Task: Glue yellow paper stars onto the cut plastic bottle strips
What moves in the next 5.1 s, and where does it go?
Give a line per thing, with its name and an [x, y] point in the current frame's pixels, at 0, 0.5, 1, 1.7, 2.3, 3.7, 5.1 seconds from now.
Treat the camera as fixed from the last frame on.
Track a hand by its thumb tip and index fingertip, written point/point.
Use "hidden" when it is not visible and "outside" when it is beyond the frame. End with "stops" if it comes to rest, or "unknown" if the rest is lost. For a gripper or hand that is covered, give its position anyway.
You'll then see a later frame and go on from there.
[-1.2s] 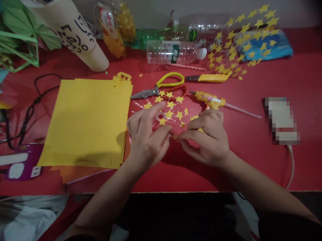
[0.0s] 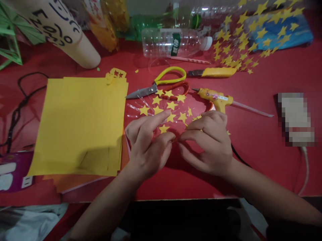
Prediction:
yellow hot glue gun: [216, 98] [216, 98] [216, 98] [216, 98] [216, 102] [237, 93] [229, 104]
left hand: [166, 134]/[173, 137] [165, 134]/[172, 136] [164, 134]/[169, 135] [163, 133]/[168, 132] [152, 133]/[148, 132] [237, 154]/[232, 125] [209, 161]/[211, 157]
right hand: [178, 139]/[179, 140] [179, 141]/[180, 140] [180, 145]/[175, 142] [193, 139]/[186, 138] [229, 106]/[219, 108] [246, 104]/[251, 97] [197, 116]/[193, 115]

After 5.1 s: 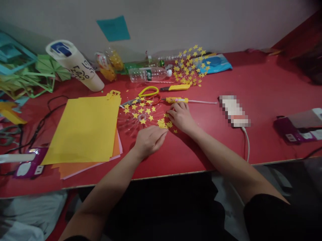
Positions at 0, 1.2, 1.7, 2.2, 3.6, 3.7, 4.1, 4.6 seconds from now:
yellow hot glue gun: [178, 101] [178, 101] [178, 101] [178, 101] [179, 100] [176, 105] [176, 116] [174, 121]
left hand: [166, 133]/[169, 132] [164, 132]/[164, 135] [111, 105]/[108, 109] [118, 121]/[115, 124] [136, 116]/[138, 118] stops
right hand: [168, 115]/[167, 115] [165, 128]/[167, 132] [164, 112]/[165, 107] [152, 93]/[151, 98] [177, 107]/[178, 105] [172, 115]/[173, 115] [167, 124]/[167, 127] [164, 127]/[163, 129]

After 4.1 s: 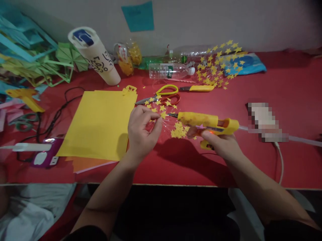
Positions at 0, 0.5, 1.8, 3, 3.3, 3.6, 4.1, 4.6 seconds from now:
yellow hot glue gun: [207, 124] [204, 129] [205, 128] [195, 107] stops
yellow paper star: hidden hidden hidden hidden hidden [181, 125] [173, 130] [171, 129]
left hand: [159, 117]/[160, 121] [161, 119]/[163, 122] [161, 118]/[164, 123] [168, 127]/[168, 131] [174, 133]/[173, 136] [167, 125]/[167, 128] [159, 128]/[168, 121] [161, 124]/[167, 123]
right hand: [196, 131]/[191, 133] [192, 135]/[187, 135] [190, 136]/[186, 135] [196, 114]/[199, 117] [180, 133]/[175, 134] [184, 125]/[182, 130] [176, 127]/[176, 131] [175, 125]/[174, 130]

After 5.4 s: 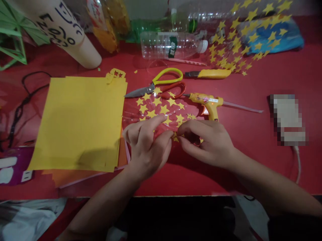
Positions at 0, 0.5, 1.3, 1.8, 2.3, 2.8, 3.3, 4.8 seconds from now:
cut clear plastic bottle with star-tipped strips: [160, 114] [160, 114] [160, 114] [160, 114] [156, 119] [154, 115] [155, 113] [176, 101]
yellow paper star: [175, 135] [181, 134] [181, 133] [182, 133] [182, 129] [171, 130] hidden hidden
left hand: [164, 133]/[172, 133] [163, 133]/[171, 132] [164, 133]/[169, 131] [162, 133]/[166, 127] [113, 106]/[113, 99] [116, 95]/[123, 102] [126, 96]/[137, 107] [182, 120]/[168, 106]
right hand: [183, 135]/[180, 139] [179, 134]/[181, 136] [177, 134]/[174, 132] [182, 136]/[174, 130] [196, 130]/[192, 132] [183, 126]/[181, 123] [168, 121]/[165, 120] [200, 117]/[190, 123]

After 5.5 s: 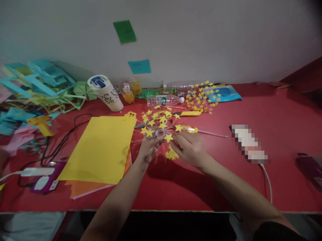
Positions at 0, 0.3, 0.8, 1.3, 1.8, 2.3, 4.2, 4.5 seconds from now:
cut clear plastic bottle with star-tipped strips: [160, 129] [160, 129] [155, 126] [154, 125] [155, 128] [158, 129] [153, 131] [153, 129]
right hand: [170, 139]/[168, 141] [171, 139]/[169, 143] [191, 129]/[187, 132] [168, 147]/[167, 145] [169, 145]/[166, 147] [167, 148]/[160, 139] [161, 155]/[153, 151] [174, 149]/[169, 149]

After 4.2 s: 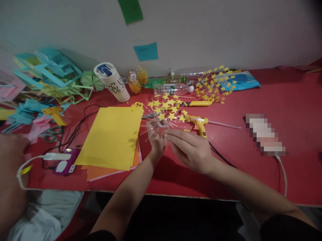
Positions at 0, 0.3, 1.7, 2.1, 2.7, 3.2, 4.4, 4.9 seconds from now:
cut clear plastic bottle with star-tipped strips: [163, 118] [161, 118] [169, 119] [171, 120] [170, 119] [169, 118] [169, 120] [170, 120]
right hand: [172, 143]/[163, 139] [186, 136]/[180, 137] [185, 131]/[177, 133] [184, 129]/[179, 128] [185, 134]/[178, 131] [181, 128]/[178, 128] [183, 134]/[181, 137] [180, 138]/[173, 136]

